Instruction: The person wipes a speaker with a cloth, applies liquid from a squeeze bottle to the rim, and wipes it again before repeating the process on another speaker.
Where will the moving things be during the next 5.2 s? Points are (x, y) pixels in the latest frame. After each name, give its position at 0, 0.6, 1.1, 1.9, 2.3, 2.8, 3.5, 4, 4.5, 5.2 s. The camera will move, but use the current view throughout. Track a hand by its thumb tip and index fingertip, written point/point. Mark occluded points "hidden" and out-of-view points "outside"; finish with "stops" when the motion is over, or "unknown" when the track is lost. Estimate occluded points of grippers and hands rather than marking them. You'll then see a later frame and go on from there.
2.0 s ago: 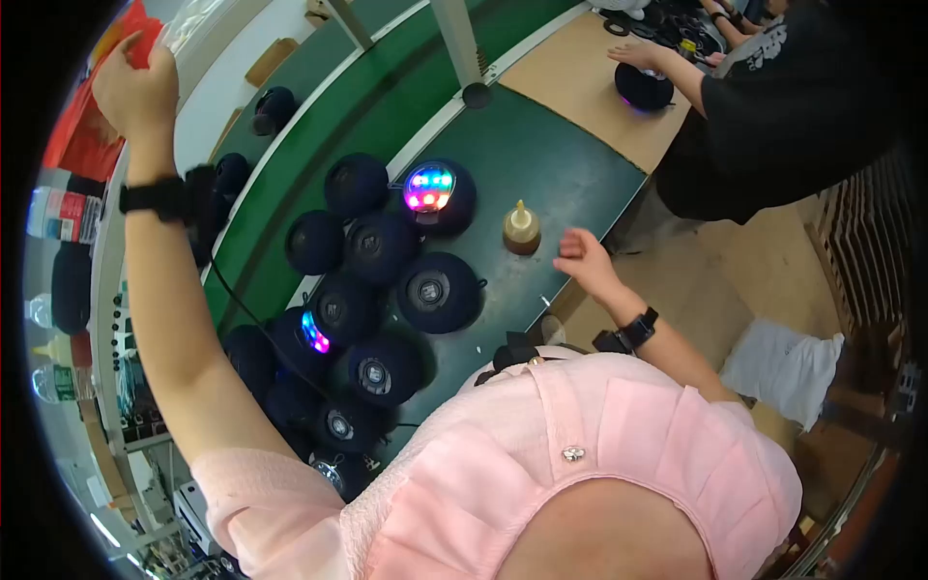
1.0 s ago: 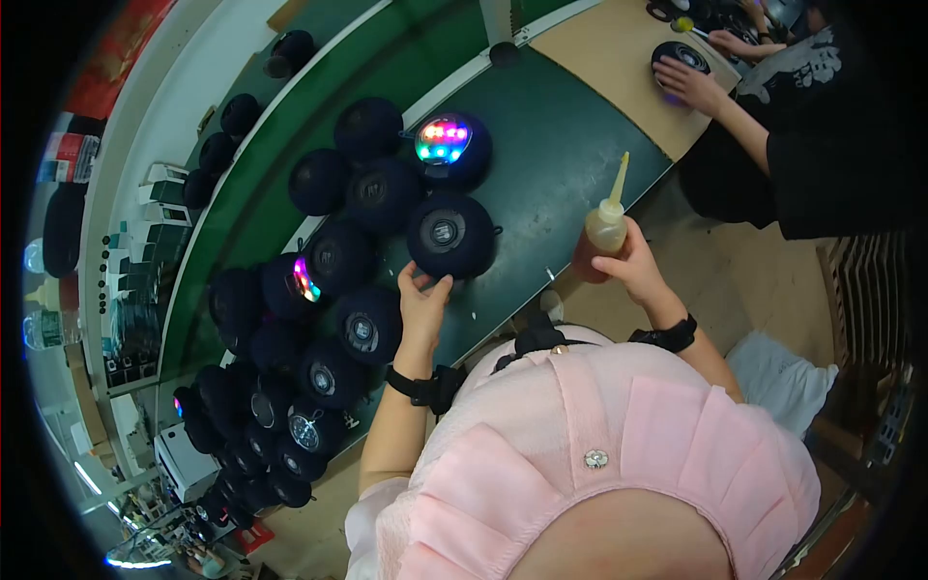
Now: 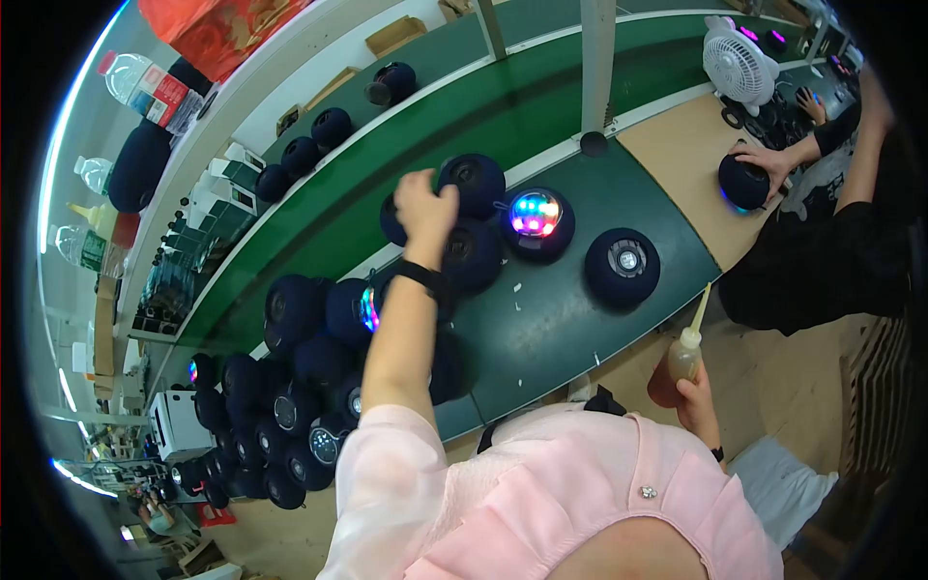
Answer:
squeeze bottle of amber glue: (676, 370) (661, 356) (668, 369) (670, 387) (668, 391) (664, 390) (677, 404) (716, 405) (703, 375) (718, 392)
navy round speaker: (399, 219) (422, 236) stops
left hand: (447, 189)/(432, 173) (423, 230)/(401, 206) (593, 309)/(589, 281) (610, 289)/(596, 266) (548, 265)/(538, 250) (567, 240)/(532, 202) (695, 223)/(687, 198) (707, 271)/(703, 256) (617, 275)/(612, 262) (724, 176)/(710, 166)
right hand: (679, 384)/(677, 346) (666, 365)/(667, 333) (670, 384)/(676, 344) (668, 407)/(675, 362) (665, 410)/(674, 363) (665, 410)/(670, 365) (677, 421)/(687, 380) (715, 419)/(726, 384) (707, 393)/(709, 357) (718, 407)/(726, 373)

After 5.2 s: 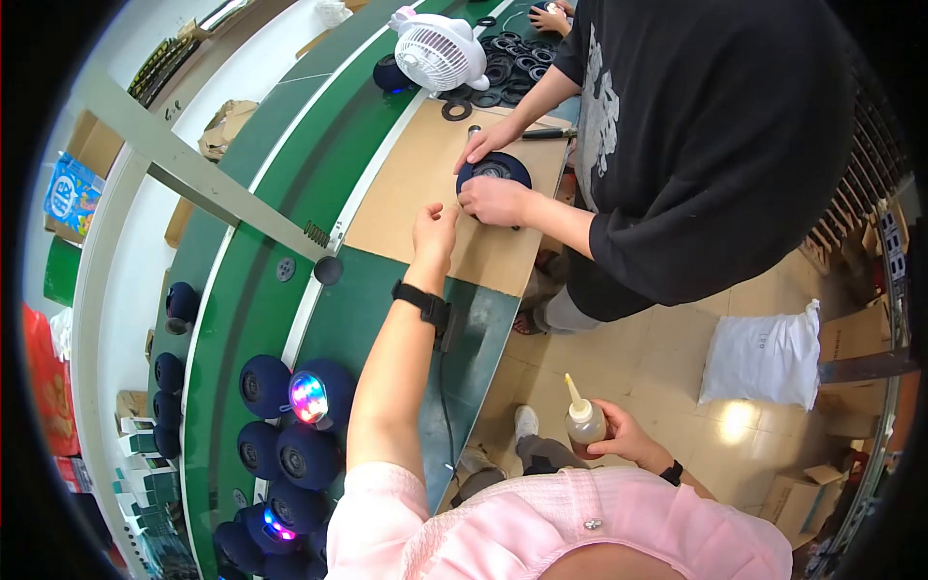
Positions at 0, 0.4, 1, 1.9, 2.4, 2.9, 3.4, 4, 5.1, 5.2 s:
squeeze bottle of amber glue: (586, 426) (589, 426) (598, 430) (483, 458) (490, 464) (497, 486) (464, 493) (450, 480) (419, 499) (421, 497)
navy round speaker: (494, 180) (494, 180) (486, 211) (401, 436) stops
crumpled white cloth: (59, 328) (59, 328) (59, 328) (59, 328) (59, 328) (59, 328) (59, 328) (59, 328) (296, 477) (297, 474)
left hand: (452, 206)/(437, 203) (450, 200)/(447, 207) (481, 186)/(468, 174) (372, 432)/(354, 427) (374, 430)/(371, 412) (362, 428)/(348, 417) (193, 468)/(189, 458) (56, 330)/(54, 332) (307, 493)/(292, 464) (304, 487)/(291, 459)
right hand: (587, 451)/(582, 404) (591, 452)/(586, 404) (598, 454)/(596, 408) (507, 492)/(459, 430) (527, 482)/(457, 441) (529, 482)/(467, 468) (501, 496)/(434, 474) (482, 503)/(427, 443) (436, 514)/(407, 467) (439, 513)/(409, 466)

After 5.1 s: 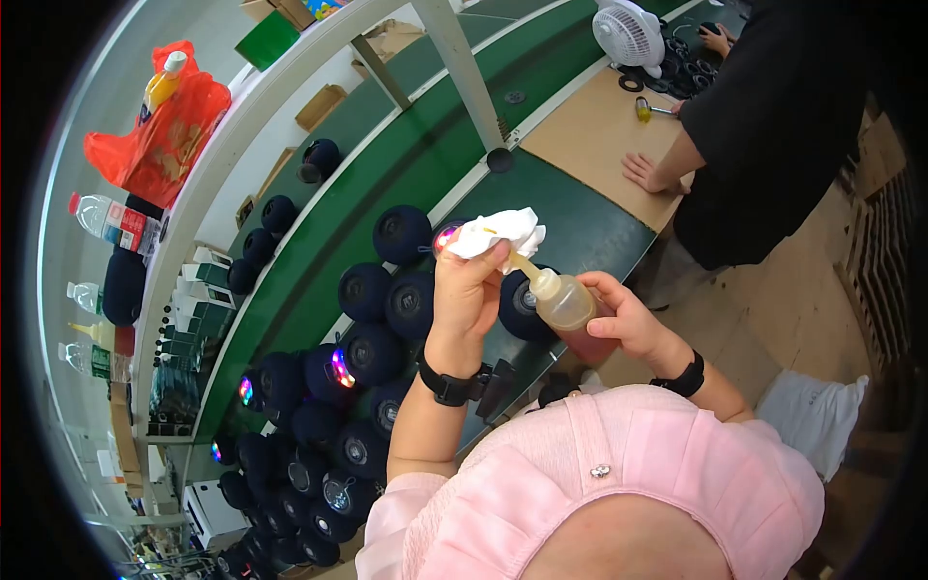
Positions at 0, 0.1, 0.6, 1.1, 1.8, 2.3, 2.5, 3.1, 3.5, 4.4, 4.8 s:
squeeze bottle of amber glue: (573, 313) (575, 312) (594, 321) (589, 324) (594, 311) (580, 310) (582, 316) (595, 331) (599, 322) (577, 331) (553, 332)
crumpled white cloth: (497, 233) (498, 232) (384, 219) (415, 221) (244, 80) (232, 92) (233, 83) (238, 81) (228, 78) (239, 83) (239, 83)
left hand: (508, 244)/(503, 218) (507, 239)/(503, 215) (381, 216)/(384, 202) (375, 229)/(406, 195) (244, 91)/(235, 85) (214, 96)/(213, 80) (221, 91)/(219, 81) (221, 93)/(222, 93) (215, 92)/(204, 96) (400, 308)/(396, 282) (406, 365)/(402, 344)
right hand: (586, 327)/(571, 283) (590, 327)/(574, 283) (609, 337)/(591, 293) (608, 337)/(586, 293) (609, 322)/(599, 288) (596, 319)/(581, 281) (599, 328)/(585, 290) (607, 343)/(600, 307) (613, 335)/(605, 300) (599, 333)/(566, 302) (572, 327)/(542, 304)

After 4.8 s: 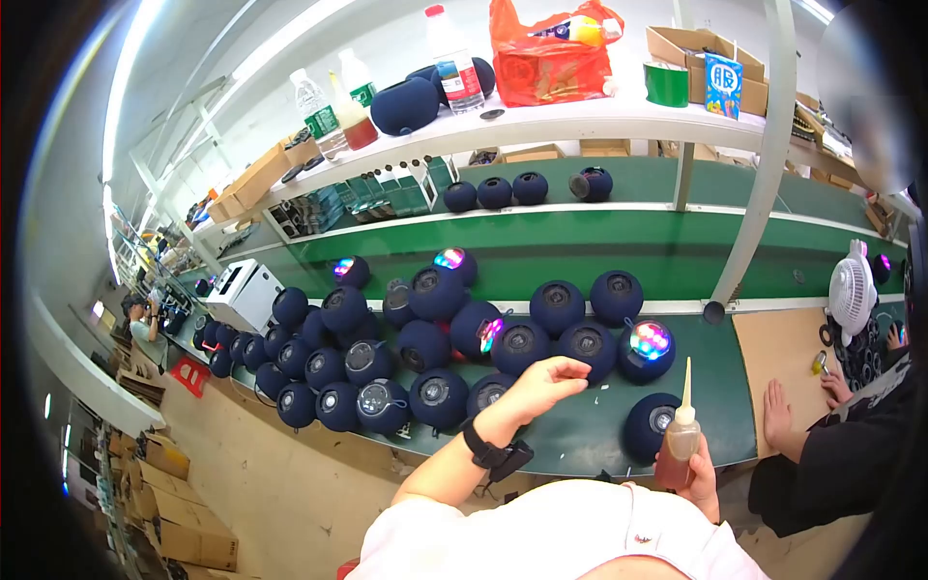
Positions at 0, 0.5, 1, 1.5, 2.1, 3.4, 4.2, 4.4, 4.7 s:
squeeze bottle of amber glue: (677, 451) (673, 448) (681, 444) (668, 423) (689, 454) (699, 478) (701, 466) (700, 478) (699, 495)
navy round speaker with colored lights: (455, 267) (455, 267) (455, 267) (485, 244) (614, 321) (601, 433) stops
left hand: (583, 383)/(589, 367) (550, 357)/(550, 342) (479, 244)/(485, 251) (473, 256)/(481, 263) (568, 348)/(561, 330) (660, 404)/(667, 392) (657, 396)/(658, 383) (662, 406)/(666, 392) (685, 405)/(700, 399)
right hand: (696, 456)/(684, 429) (691, 453)/(683, 424) (694, 449)/(691, 426) (678, 423)/(677, 413) (705, 458)/(693, 439) (685, 500)/(708, 466) (691, 481)/(712, 454) (690, 492)/(711, 467) (693, 507)/(709, 483)

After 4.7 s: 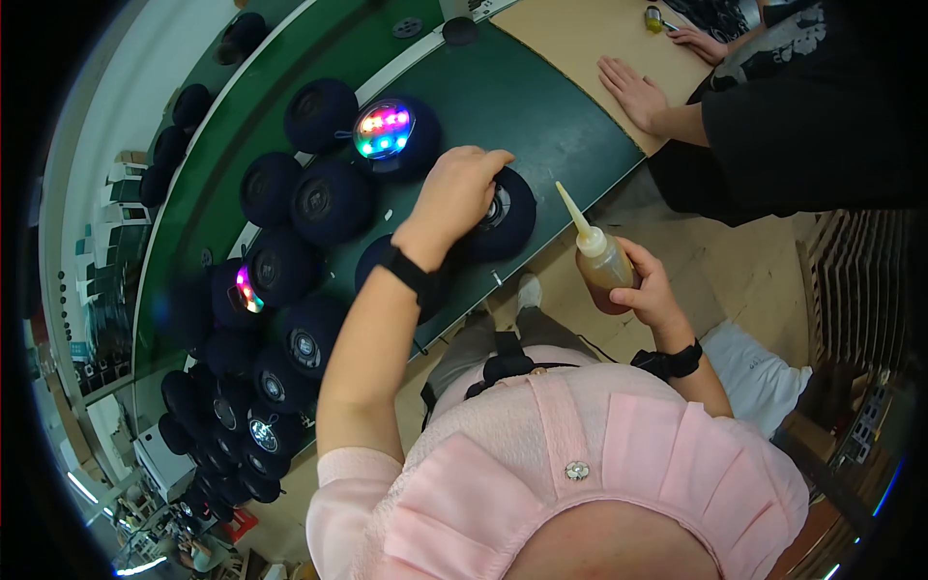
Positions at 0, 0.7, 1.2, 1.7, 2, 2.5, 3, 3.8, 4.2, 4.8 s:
squeeze bottle of amber glue: (605, 270) (586, 266) (568, 255) (558, 259) (558, 263) (557, 281) (578, 284) (567, 281) (564, 278) (560, 289)
navy round speaker: (496, 213) (486, 226) (491, 228) (493, 228) (493, 229) (493, 233) (494, 235) (503, 223) stops
left hand: (489, 176)/(503, 154) (453, 189)/(458, 169) (448, 203)/(432, 185) (448, 205)/(433, 193) (447, 204)/(435, 190) (454, 221)/(442, 201) (486, 203)/(503, 193) (456, 196)/(445, 177) (462, 200)/(449, 183) (462, 205)/(446, 191)
right hand: (609, 294)/(607, 241) (587, 289)/(590, 241) (568, 280)/(574, 234) (561, 283)/(571, 238) (562, 288)/(572, 241) (560, 307)/(553, 259) (589, 311)/(570, 256) (570, 286)/(562, 268) (563, 281)/(565, 263) (559, 300)/(569, 269)

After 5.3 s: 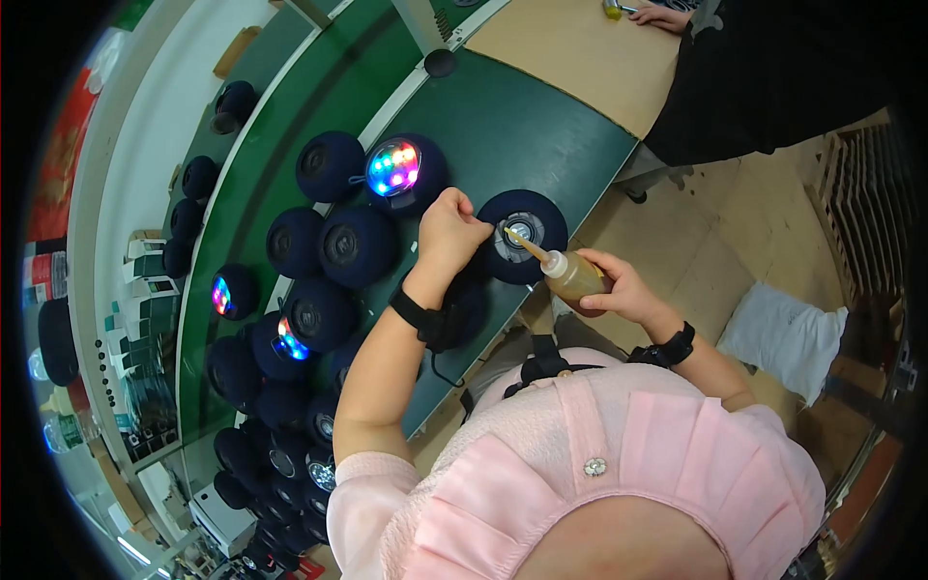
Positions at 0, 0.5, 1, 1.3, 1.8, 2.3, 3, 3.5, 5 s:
squeeze bottle of amber glue: (577, 281) (603, 271) (595, 282) (592, 285) (590, 285) (591, 285) (592, 278) (637, 284) (633, 264)
navy round speaker: (521, 236) (525, 238) (531, 236) (531, 235) (533, 235) (531, 236) (531, 237) (536, 237) (554, 199)
left hand: (486, 227)/(467, 217) (518, 204)/(524, 198) (491, 209)/(480, 193) (492, 208)/(479, 196) (494, 210)/(481, 197) (493, 212)/(477, 200) (492, 216)/(485, 202) (528, 201)/(531, 187) (526, 162)/(531, 135)
right hand: (583, 303)/(575, 254) (613, 297)/(596, 242) (599, 285)/(587, 268) (594, 284)/(586, 268) (592, 284)/(590, 273) (592, 287)/(591, 271) (601, 297)/(587, 254) (660, 304)/(618, 263) (653, 270)/(622, 248)

